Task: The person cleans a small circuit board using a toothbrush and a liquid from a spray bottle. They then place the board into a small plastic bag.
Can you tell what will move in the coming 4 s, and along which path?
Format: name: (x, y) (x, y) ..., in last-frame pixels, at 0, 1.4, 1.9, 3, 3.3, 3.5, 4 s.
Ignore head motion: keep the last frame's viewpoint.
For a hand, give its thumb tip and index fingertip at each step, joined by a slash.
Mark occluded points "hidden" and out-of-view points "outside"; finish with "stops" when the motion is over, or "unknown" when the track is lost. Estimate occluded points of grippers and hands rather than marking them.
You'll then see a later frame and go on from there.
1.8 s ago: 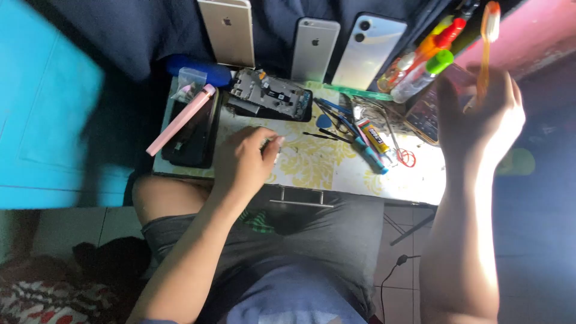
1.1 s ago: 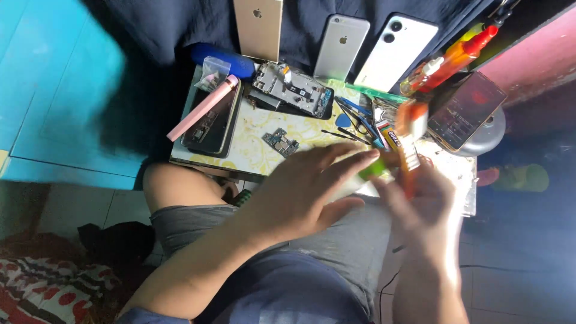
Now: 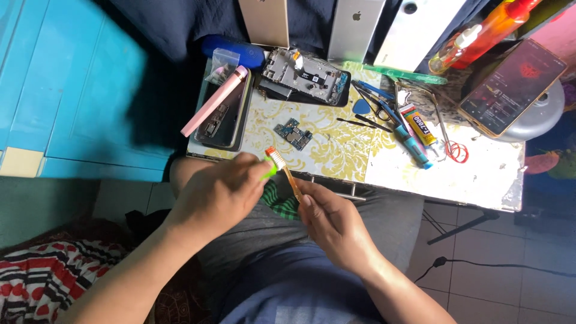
orange toothbrush: (291, 179) (322, 154) (350, 154) (366, 166) (381, 157) (392, 150) (386, 155)
clear spray bottle with green cap: (261, 175) (267, 139) (295, 97) hidden hidden (458, 97) (443, 126)
left hand: (262, 184)/(264, 166) (276, 149)/(278, 127) (316, 99)/(322, 78) (514, 65)/(551, 30) (542, 40)/outside (522, 12)/outside (422, 123)/(444, 98)
right hand: (304, 198)/(285, 182) (336, 171)/(315, 163) (361, 179)/(348, 163) (366, 176)/(354, 162) (370, 177)/(366, 165) (392, 161)/(395, 171) (389, 165)/(391, 151)

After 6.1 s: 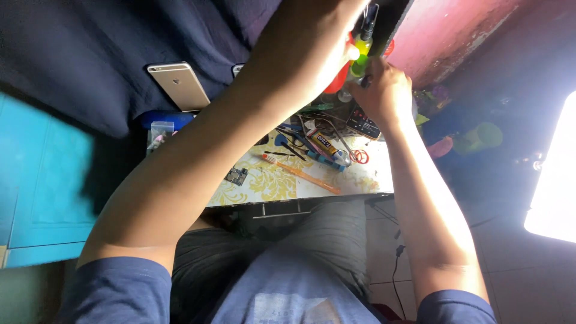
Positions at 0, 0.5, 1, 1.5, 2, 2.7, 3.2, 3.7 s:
red spray bottle: (338, 74) (305, 112) (285, 186) (286, 203) (283, 189) (282, 180) (287, 176) (298, 172)
small circuit board: (237, 176) (237, 176) (231, 176) (227, 176) (196, 175) (202, 157) stops
left hand: (342, 47)/(355, 13) (328, 108)/(311, 9) (256, 155)/(246, 124) (237, 183)/(218, 173) (161, 161)/(196, 142) (166, 148)/(199, 121) stops
right hand: (348, 82)/(367, 76) (353, 82)/(379, 56) (277, 189)/(279, 147) (278, 206)/(276, 167) (272, 193)/(278, 171) (270, 184)/(282, 163) (275, 177)/(289, 159) (285, 170)/(301, 152)

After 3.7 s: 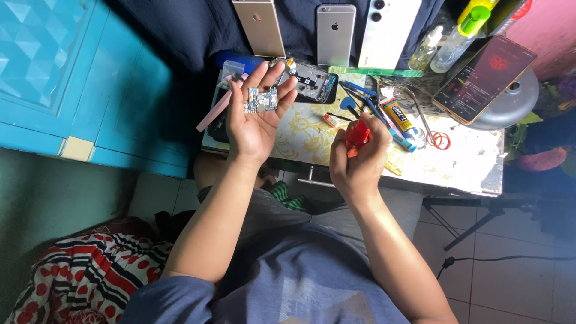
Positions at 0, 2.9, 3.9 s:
red spray bottle: (356, 139) (448, 57) (448, 57)
small circuit board: (261, 99) hidden (279, 115)
left hand: (230, 84)/(264, 63) (233, 124)/(306, 127) (283, 109)/(277, 99)

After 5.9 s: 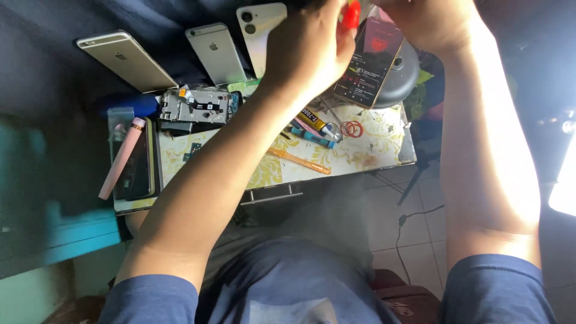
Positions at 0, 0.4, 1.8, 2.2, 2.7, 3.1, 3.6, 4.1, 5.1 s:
orange toothbrush: (292, 157) (292, 157) (292, 157) (292, 157) (292, 157) (292, 157) (292, 157) (292, 157) (256, 173)
red spray bottle: (348, 25) (338, 12) (287, 55) stops
small circuit board: (193, 152) (193, 152) (193, 152) (193, 152) (193, 152) (193, 152) (215, 173) (222, 162) (218, 152)
left hand: (342, 28)/(342, 16) (340, 2)/(335, 5) (115, 84)/(210, 34) (155, 190)/(198, 151) (119, 230)/(150, 214) (109, 211)/(146, 222) (161, 193)/(186, 178) (199, 171)/(208, 158) (205, 163)/(205, 151)

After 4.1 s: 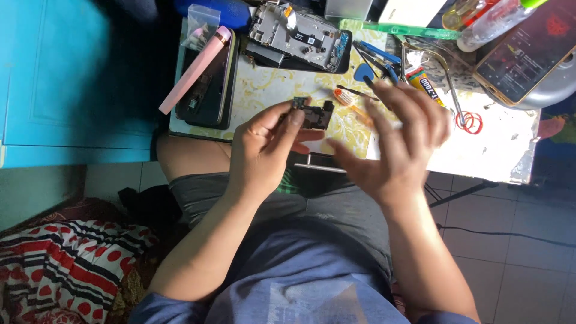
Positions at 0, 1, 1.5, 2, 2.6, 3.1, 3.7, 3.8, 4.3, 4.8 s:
orange toothbrush: (369, 119) (345, 139) (341, 129) (319, 137) (328, 125) (324, 134) (320, 146) (328, 138) (328, 148) (305, 153)
small circuit board: (313, 113) (301, 100) (298, 99) (286, 101) (290, 106) (280, 95) (280, 109) (284, 112) (282, 125) (284, 123)
left hand: (301, 118)/(309, 104) (303, 110)/(299, 94) (300, 106)/(307, 95) (254, 91)/(297, 79) (247, 98)/(298, 91) (255, 85)/(286, 89) (276, 98)/(289, 82) (266, 101)/(289, 83) (266, 107)/(278, 101) (249, 101)/(295, 76)
right hand: (325, 133)/(356, 101) (368, 156)/(356, 134) (356, 145)/(344, 124) (336, 150)/(324, 133) (338, 144)/(331, 128) (336, 149)/(328, 132) (340, 163)/(330, 145) (343, 159)/(335, 141) (335, 164)/(332, 148) (316, 167)/(310, 147)

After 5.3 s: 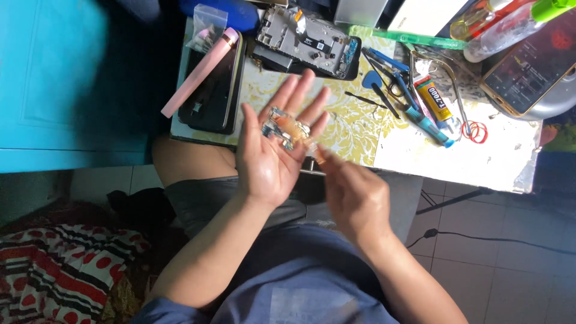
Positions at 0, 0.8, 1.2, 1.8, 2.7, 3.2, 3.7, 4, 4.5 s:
orange toothbrush: (313, 148) (325, 146) (331, 150) (308, 156) (313, 153) (304, 148) (310, 152) (345, 148) (313, 151)
small circuit board: (284, 129) (287, 123) (286, 123) (286, 118) (286, 112) (295, 123) (283, 114) (276, 111) (285, 140)
left hand: (247, 107)/(298, 79) (251, 96)/(291, 61) (246, 97)/(292, 61) (248, 97)/(289, 58) (253, 99)/(280, 64) (261, 108)/(296, 82) (227, 97)/(282, 73) (255, 93)/(268, 65) (274, 117)/(288, 81)
right hand: (323, 168)/(321, 150) (332, 167)/(330, 148) (330, 173)/(326, 159) (320, 171)/(314, 151) (330, 166)/(328, 148) (321, 162)/(315, 143) (326, 166)/(320, 149) (350, 164)/(347, 146) (300, 164)/(314, 161)

